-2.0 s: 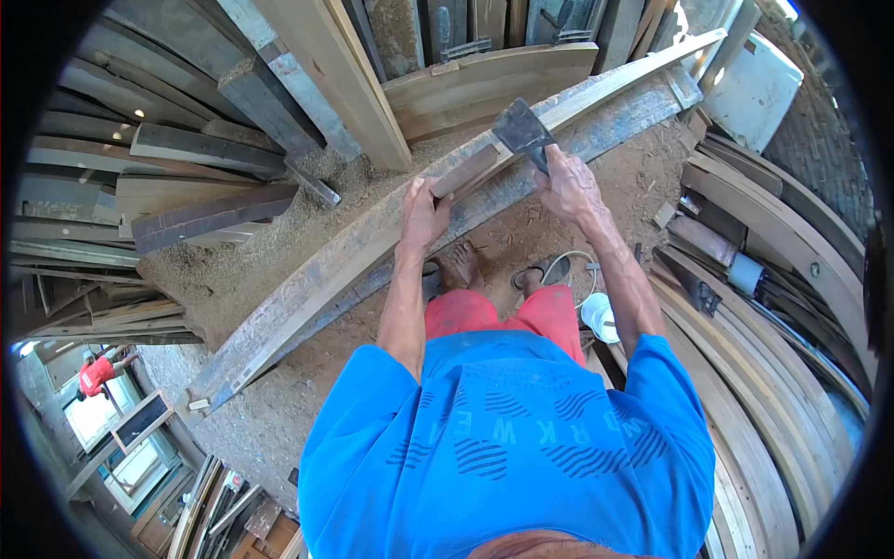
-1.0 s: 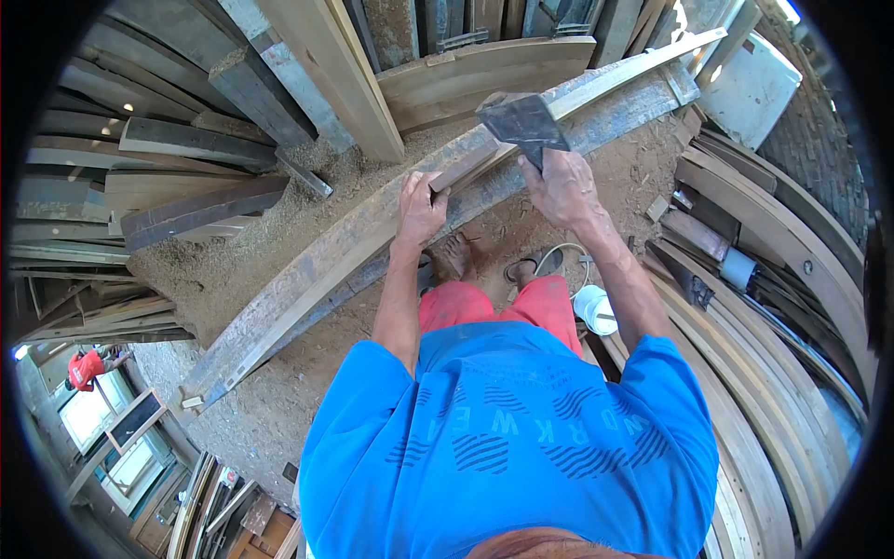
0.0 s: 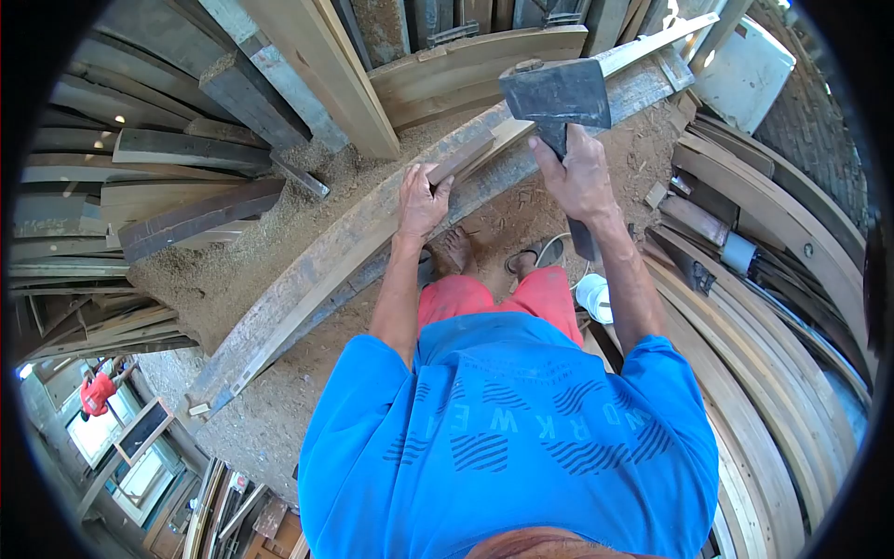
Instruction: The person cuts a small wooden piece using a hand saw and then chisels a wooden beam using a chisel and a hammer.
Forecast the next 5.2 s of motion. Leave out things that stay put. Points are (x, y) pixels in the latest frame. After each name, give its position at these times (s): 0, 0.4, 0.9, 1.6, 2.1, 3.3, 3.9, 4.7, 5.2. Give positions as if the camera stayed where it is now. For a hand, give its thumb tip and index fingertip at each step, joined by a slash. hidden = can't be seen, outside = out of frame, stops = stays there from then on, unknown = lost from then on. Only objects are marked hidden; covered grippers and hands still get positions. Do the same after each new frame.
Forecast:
black square-headed hammer: (556, 119) (541, 113) (543, 129) (531, 129) (530, 130) (539, 112) (560, 110) (516, 139) (476, 161)
small wooden block: (460, 158) (462, 160) (465, 158) (430, 150) (454, 146) (468, 158) (469, 160) (464, 173) (460, 180)
left hand: (452, 181)/(438, 167) (452, 184)/(442, 172) (458, 175)/(448, 160) (421, 165)/(411, 154) (443, 161)/(434, 147) (453, 181)/(454, 159) (454, 181)/(453, 162) (451, 192)/(438, 180) (454, 197)/(442, 188)
right hand: (538, 144)/(549, 133) (536, 137)/(544, 121) (534, 156)/(547, 142) (529, 155)/(543, 147) (530, 156)/(542, 148) (544, 143)/(553, 129) (545, 133)/(551, 115) (519, 169)/(528, 151) (505, 181)/(514, 165)

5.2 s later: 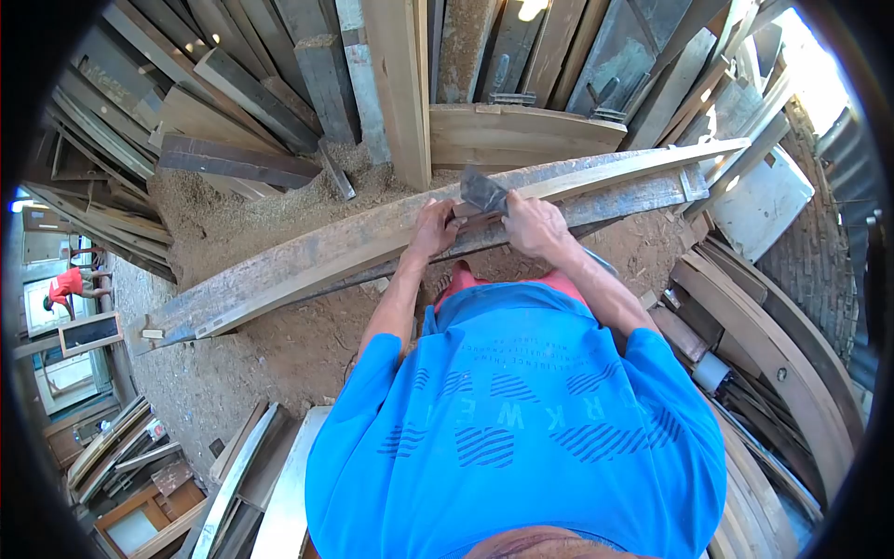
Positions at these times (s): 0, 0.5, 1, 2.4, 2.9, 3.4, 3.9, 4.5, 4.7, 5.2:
black square-headed hammer: (490, 197) (587, 203) (566, 198) (548, 188) (538, 198) (561, 201) (542, 202) (448, 269) (420, 263) (427, 245)
small wooden block: (472, 215) (485, 202) (484, 204) (469, 211) (480, 206) (481, 218) (467, 210) stops
long mortised wooden beam: (475, 222) (490, 217) (488, 221) (473, 226) (482, 217) (482, 229) (452, 223) (440, 230) (443, 226) (453, 219)
left hand: (462, 225)/(455, 215) (472, 218)/(461, 207) (471, 220)/(460, 211) (459, 225)/(456, 212) (466, 223)/(463, 213) (460, 234)/(467, 214) (415, 252)/(434, 216) (413, 231)/(428, 217) stops
right hand: (508, 220)/(520, 211) (571, 198)/(574, 209) (541, 209)/(548, 217) (536, 213)/(545, 216) (542, 226)/(551, 218) (552, 219)/(559, 221) (538, 223)/(551, 220) (448, 282)/(467, 272) (424, 276)/(438, 258) (429, 266)/(445, 250)

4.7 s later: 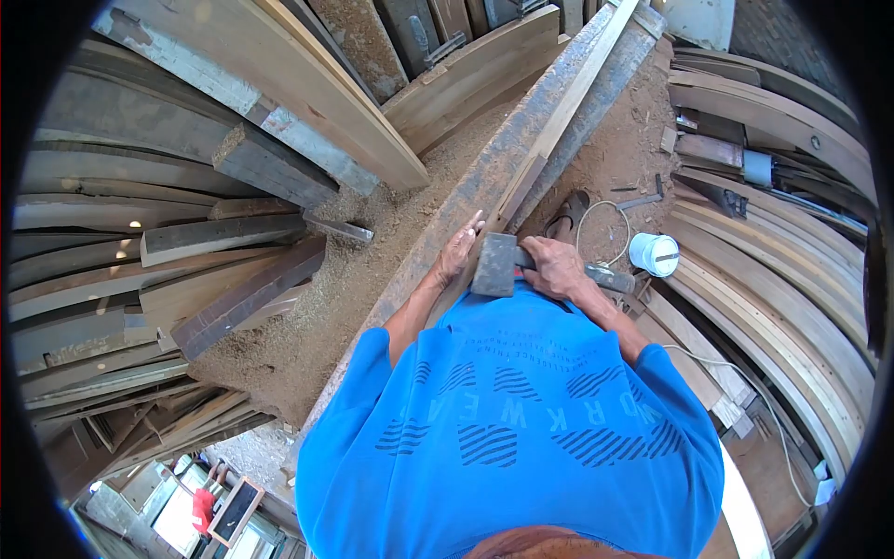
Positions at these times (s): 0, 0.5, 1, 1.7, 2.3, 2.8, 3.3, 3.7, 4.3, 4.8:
black square-headed hammer: (514, 263) (508, 243) (527, 245) (586, 173) (548, 116) (585, 126) (581, 157) (572, 167) (519, 266) (500, 272)
long mortised wooden beam: (503, 214) (508, 204) (515, 199) (545, 167) stops
left hand: (473, 230)/(478, 213) (473, 230)/(476, 212) (509, 222)/(500, 188) (517, 206)/(507, 197) (522, 205)/(517, 190) (523, 208)/(517, 187) (517, 217)/(513, 200) (515, 222)/(512, 199) (534, 193)/(520, 166) (536, 184)/(517, 169)
right hand: (527, 271)/(525, 248) (524, 260)/(527, 236) (539, 264)/(544, 244) (568, 184)/(576, 187) (550, 132)/(567, 121) (578, 149)/(579, 151) (585, 179)/(584, 179) (580, 190)/(582, 181) (537, 277)/(537, 256) (512, 277)/(513, 259)

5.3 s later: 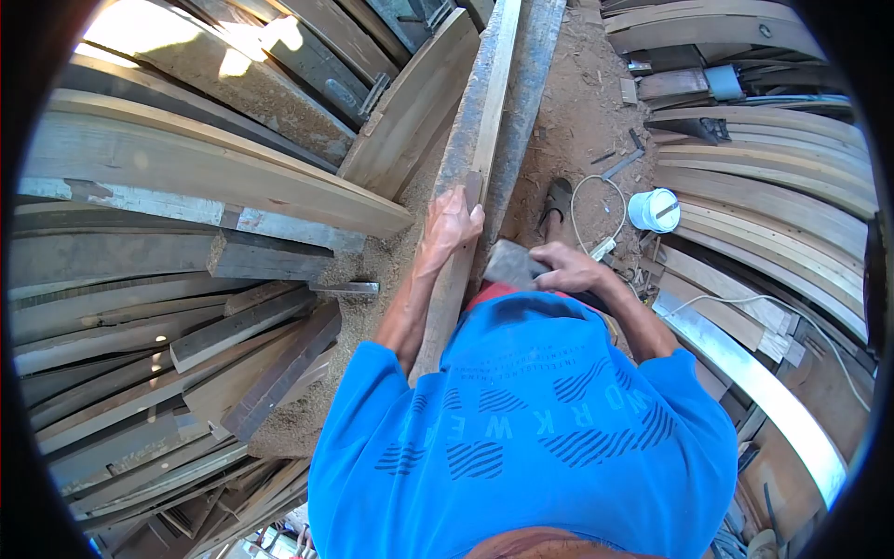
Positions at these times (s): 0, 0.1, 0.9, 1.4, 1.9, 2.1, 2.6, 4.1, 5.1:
black square-headed hammer: (525, 270) (545, 237) (515, 176) (528, 246) (475, 279) (472, 291) (525, 260) (581, 210) (579, 140)
small wooden block: (471, 196) (472, 197) (472, 218) (467, 233) (464, 221) (466, 229) (449, 210) (544, 248) (541, 167)
long mortised wooden beam: (461, 252) (461, 252) (461, 252) (461, 252) (461, 252) (461, 252) (461, 252) (461, 252) (469, 224)
left hand: (479, 208)/(461, 192) (478, 212)/(460, 194) (476, 230)/(462, 217) (475, 204)/(476, 183) (473, 192)/(469, 178) (483, 201)/(470, 183) (458, 212)/(450, 204) (519, 265)/(501, 235) (470, 286)/(453, 268)
right hand: (538, 286)/(533, 271) (551, 255)/(549, 260) (526, 202)/(529, 197) (540, 247)/(534, 228) (490, 286)/(489, 265) (489, 294)/(486, 274) (545, 271)/(549, 256) (565, 224)/(569, 225) (560, 150)/(564, 150)

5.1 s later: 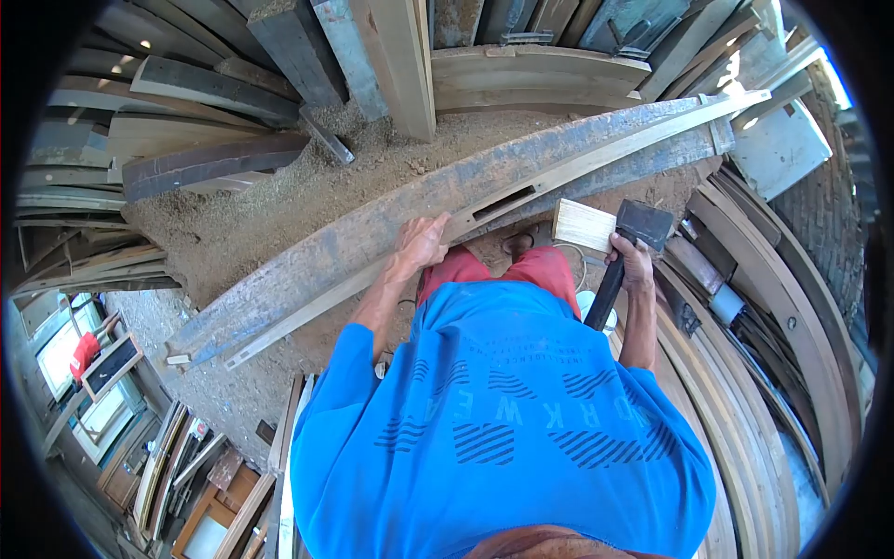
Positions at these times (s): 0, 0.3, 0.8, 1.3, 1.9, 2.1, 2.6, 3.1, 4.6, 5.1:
black square-headed hammer: (631, 245) (628, 232) (601, 210) (618, 223) (622, 216) (629, 198) (626, 262) (595, 341) (727, 231) (724, 211)
small wooden block: (585, 226) (577, 211) (545, 194) (563, 208) (591, 192) (595, 180) (600, 175) stops
long mortised wooden beam: (500, 205) (466, 207) (440, 215) (450, 210) (475, 200) (480, 197) (744, 132) stops
left hand: (445, 245)/(447, 219) (406, 250)/(411, 220) (391, 260)/(390, 220) (444, 241)/(438, 211) (474, 234)/(467, 203) (474, 236)/(466, 204) (487, 220)/(488, 196) (628, 244)/(642, 229) (738, 226)/(738, 226) (725, 214)/(726, 215)
right hand: (613, 235)/(614, 238) (608, 221)/(609, 223) (578, 200)/(580, 198) (596, 216)/(599, 215) (611, 202)/(611, 202) (623, 186)/(624, 187) (609, 268)/(612, 268) (584, 340)/(579, 345) (748, 268)/(742, 264) (738, 325)/(734, 326)

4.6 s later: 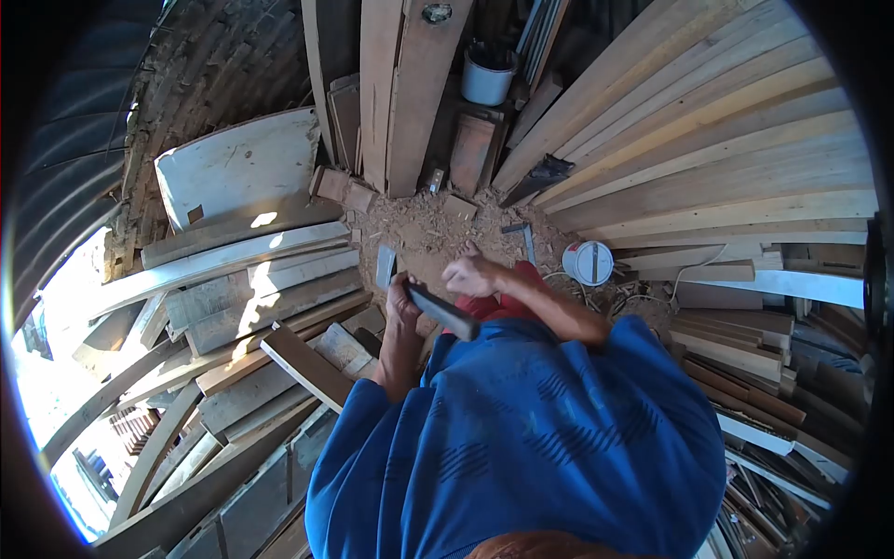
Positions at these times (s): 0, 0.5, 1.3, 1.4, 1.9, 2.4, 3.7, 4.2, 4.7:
black square-headed hammer: (426, 300) (410, 317) (446, 318) (449, 319) (445, 311) (438, 300) (394, 365) (418, 434) (442, 496)
wood-handled chisel: hidden hidden hidden hidden hidden hidden (420, 353) (436, 426) (447, 471)
left hand: (403, 270)/(405, 275) (409, 300)/(411, 306) (444, 307)/(444, 308) (445, 308)/(445, 311) (441, 301)/(443, 304) (439, 291)/(442, 293) (420, 380)/(394, 371) (447, 442)/(431, 448) (463, 468)/(445, 473)
right hand: (451, 289)/(450, 283) (524, 152)/(527, 143) (497, 34)/(502, 24) (497, 33)/(502, 23) (499, 30)/(503, 21) (501, 24)/(504, 16) (422, 348)/(427, 340) (414, 428)/(421, 430) (431, 500)/(436, 498)

